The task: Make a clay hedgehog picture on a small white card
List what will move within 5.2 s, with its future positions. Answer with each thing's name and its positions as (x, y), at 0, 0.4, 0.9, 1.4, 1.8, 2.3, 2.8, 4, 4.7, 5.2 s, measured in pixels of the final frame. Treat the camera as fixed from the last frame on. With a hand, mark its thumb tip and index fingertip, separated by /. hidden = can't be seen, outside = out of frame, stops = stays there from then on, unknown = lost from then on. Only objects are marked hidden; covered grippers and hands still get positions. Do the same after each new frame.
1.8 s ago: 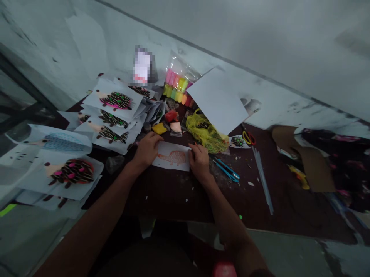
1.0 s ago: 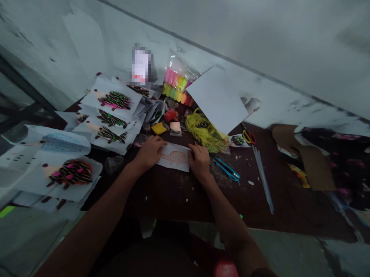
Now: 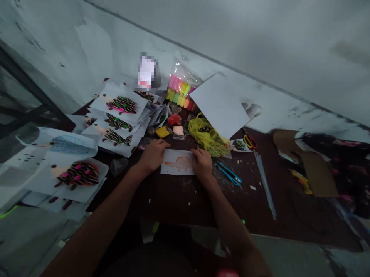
packet of peach clay: (179, 132) (179, 132) (179, 132) (179, 132) (179, 132) (179, 132) (178, 130) (171, 146) stops
left hand: (162, 149)/(171, 147) (164, 149)/(170, 148) (164, 149)/(171, 149) (168, 151)/(173, 154) (167, 152)/(172, 154) (166, 152)/(171, 153) (166, 150)/(172, 150) (175, 142)/(174, 141) (178, 145)/(174, 146) (180, 148)/(173, 147)
right hand: (195, 155)/(189, 150) (194, 154)/(189, 150) (194, 154)/(190, 149) (184, 144)/(180, 141) (178, 137)/(176, 132) (171, 138)/(169, 139) (179, 135)/(178, 136) (179, 151)/(177, 148) (174, 149)/(174, 151) (177, 149)/(175, 151)

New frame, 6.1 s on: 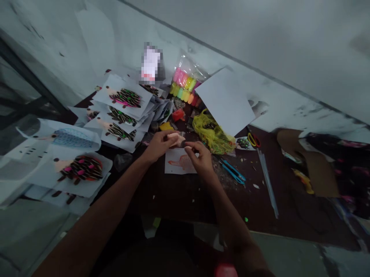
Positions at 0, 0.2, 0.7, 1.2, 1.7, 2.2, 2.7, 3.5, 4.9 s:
small bit of peach clay: (185, 143) (181, 152) (184, 156) (176, 161) (175, 161) (174, 161) (172, 161) hidden (175, 162)
left hand: (179, 136)/(179, 132) (177, 137)/(179, 129) (168, 152)/(172, 150) (170, 150)/(180, 141) (170, 149)/(177, 145) (170, 150)/(178, 147) (169, 151)/(178, 151) (172, 163)/(176, 150) (172, 165)/(177, 152)
right hand: (187, 146)/(184, 145) (184, 155)/(178, 155) (183, 156)/(184, 156) (175, 159)/(175, 161) (171, 161)/(169, 163) (176, 163)/(169, 162) (182, 162)/(171, 160) (181, 166)/(174, 162) (186, 164)/(179, 160)

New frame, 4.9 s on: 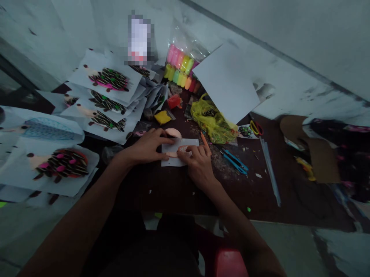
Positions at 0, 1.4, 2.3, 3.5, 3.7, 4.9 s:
right hand: (185, 156)/(177, 151) (187, 156)/(177, 150) (175, 164)/(165, 156) (179, 165)/(166, 157) (179, 163)/(166, 156) (180, 162)/(168, 154)

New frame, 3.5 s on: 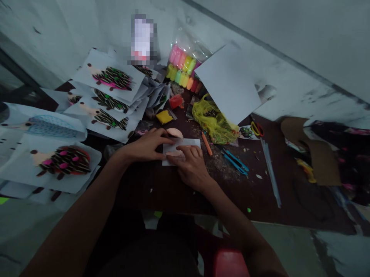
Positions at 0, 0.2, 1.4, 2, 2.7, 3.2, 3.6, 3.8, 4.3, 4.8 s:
right hand: (180, 165)/(167, 157) (180, 163)/(168, 155) (181, 162)/(169, 153) (183, 165)/(172, 156) (186, 166)/(178, 157) (188, 164)/(180, 154) (181, 164)/(178, 156) (185, 161)/(181, 155) (182, 164)/(180, 158) (179, 164)/(174, 159)

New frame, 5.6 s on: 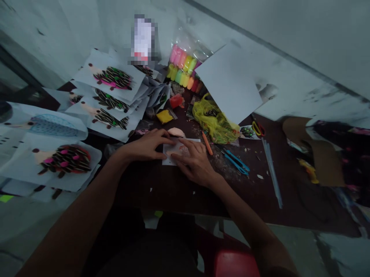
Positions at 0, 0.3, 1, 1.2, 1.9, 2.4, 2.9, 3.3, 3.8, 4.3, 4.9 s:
right hand: (177, 161)/(170, 155) (177, 161)/(169, 156) (174, 161)/(167, 154) (172, 162)/(166, 155) (172, 159)/(167, 153) (173, 161)/(167, 155) (177, 163)/(170, 157) (181, 165)/(175, 159) (180, 166)/(175, 159) (181, 165)/(178, 160) (187, 162)/(184, 159)

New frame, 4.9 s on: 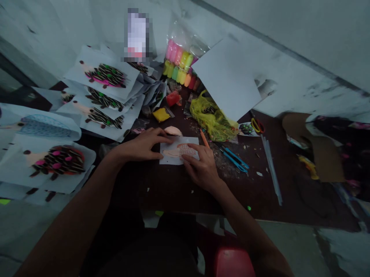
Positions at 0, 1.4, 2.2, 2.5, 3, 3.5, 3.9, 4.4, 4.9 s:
left hand: (164, 155)/(174, 143) (163, 155)/(173, 143) (161, 154)/(174, 143) (161, 154)/(174, 141) (163, 155)/(173, 142) (162, 154)/(173, 143) (162, 154)/(174, 142) (164, 153)/(175, 142) (162, 141)/(178, 136)
right hand: (185, 161)/(182, 157) (177, 165)/(173, 156) (168, 165)/(166, 152) (170, 163)/(167, 152) (168, 161)/(167, 152) (169, 162)/(168, 151) (170, 161)/(168, 150) stops

